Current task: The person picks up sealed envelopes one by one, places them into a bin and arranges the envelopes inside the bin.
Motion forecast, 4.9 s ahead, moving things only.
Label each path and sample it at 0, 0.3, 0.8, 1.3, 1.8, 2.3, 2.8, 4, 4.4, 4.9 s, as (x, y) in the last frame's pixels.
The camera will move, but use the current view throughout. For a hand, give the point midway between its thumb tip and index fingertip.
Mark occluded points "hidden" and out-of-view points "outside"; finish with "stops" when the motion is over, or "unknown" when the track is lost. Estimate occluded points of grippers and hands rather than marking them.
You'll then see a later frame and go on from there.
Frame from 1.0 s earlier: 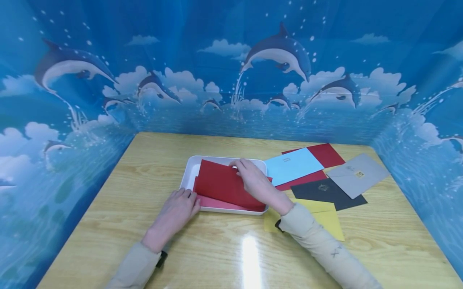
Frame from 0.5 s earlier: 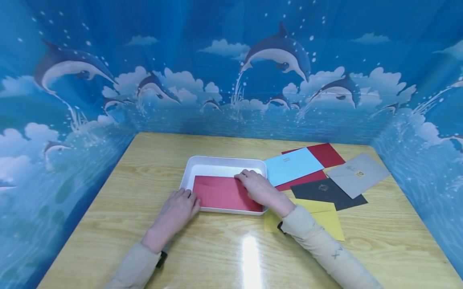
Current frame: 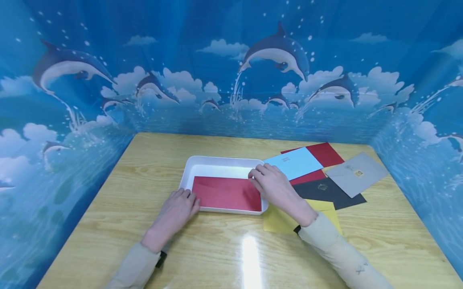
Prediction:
yellow envelope: (292, 220) (292, 220) (292, 220) (303, 217) (305, 218) (313, 212) (322, 200) (251, 167) (233, 178) (228, 191)
right hand: (251, 182) (269, 184) (297, 198) (298, 207) (297, 204) (305, 195) (315, 182) (260, 153) (241, 165) (237, 177)

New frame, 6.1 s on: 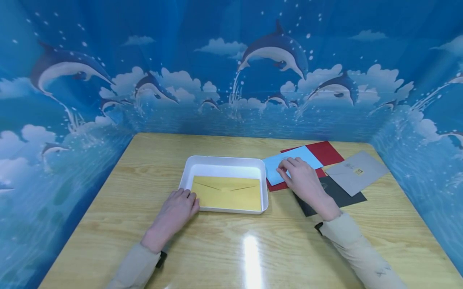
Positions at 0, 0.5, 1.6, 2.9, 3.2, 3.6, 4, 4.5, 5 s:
gray envelope with gold emblem: (357, 172) (357, 172) (355, 176) (347, 189) (343, 191) (329, 198) (326, 199) (327, 200) (326, 203)
right hand: (278, 173) (313, 180) (333, 198) (332, 200) (327, 201) (309, 208) (314, 197) (322, 194) (320, 199)

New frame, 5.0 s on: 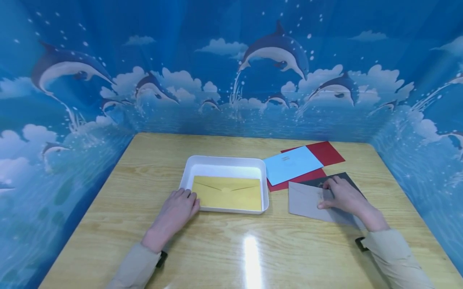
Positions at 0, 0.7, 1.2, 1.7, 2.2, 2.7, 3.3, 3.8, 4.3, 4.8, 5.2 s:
gray envelope with gold emblem: (326, 203) (324, 208) (325, 206) (324, 198) (303, 178) (252, 166) (231, 187) (227, 193) stops
right hand: (321, 199) (317, 196) (317, 187) (312, 180) (296, 161) (254, 151) (230, 170) (234, 178) (252, 175) (296, 167) (319, 175)

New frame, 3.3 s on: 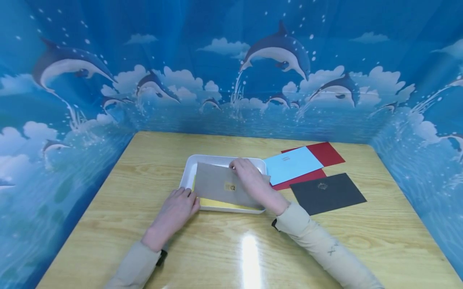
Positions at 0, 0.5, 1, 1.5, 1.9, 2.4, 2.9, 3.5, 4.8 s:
black envelope with gold emblem: (328, 193) (328, 193) (328, 193) (328, 193) (328, 193) (331, 196) (330, 201) (330, 203) (310, 176)
right hand: (231, 170) (235, 177) (253, 175) (297, 167) (320, 175) (323, 186) (324, 192) (325, 189) (304, 165)

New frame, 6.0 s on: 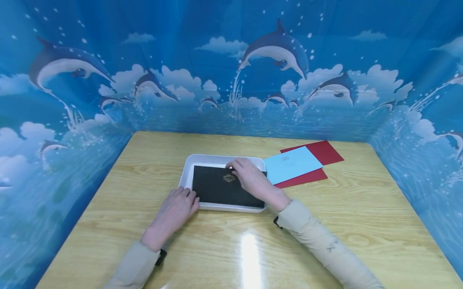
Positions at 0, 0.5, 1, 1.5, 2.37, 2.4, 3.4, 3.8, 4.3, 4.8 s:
light blue envelope: (292, 164) (292, 164) (292, 164) (291, 165) (299, 179) (299, 180) (303, 190) (308, 196) (313, 192) (317, 178)
right hand: (228, 170) (232, 177) (259, 167) (288, 166) (298, 186) (299, 187) (294, 183) (297, 185) (301, 173) (303, 158)

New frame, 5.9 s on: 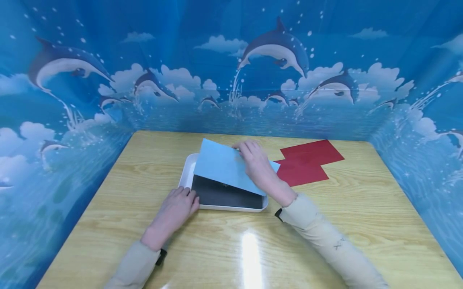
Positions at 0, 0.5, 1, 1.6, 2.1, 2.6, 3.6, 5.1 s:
light blue envelope: (236, 167) (228, 187) (226, 190) stops
red envelope: (298, 171) (298, 171) (298, 171) (292, 173) (295, 174) (302, 189) (305, 200) (301, 171)
red envelope: (313, 153) (313, 153) (313, 153) (313, 153) (314, 154) (327, 170) (333, 182) (348, 184)
right hand: (238, 153) (233, 171) (244, 173) (282, 160) (285, 168) (293, 181) (294, 189) (289, 156)

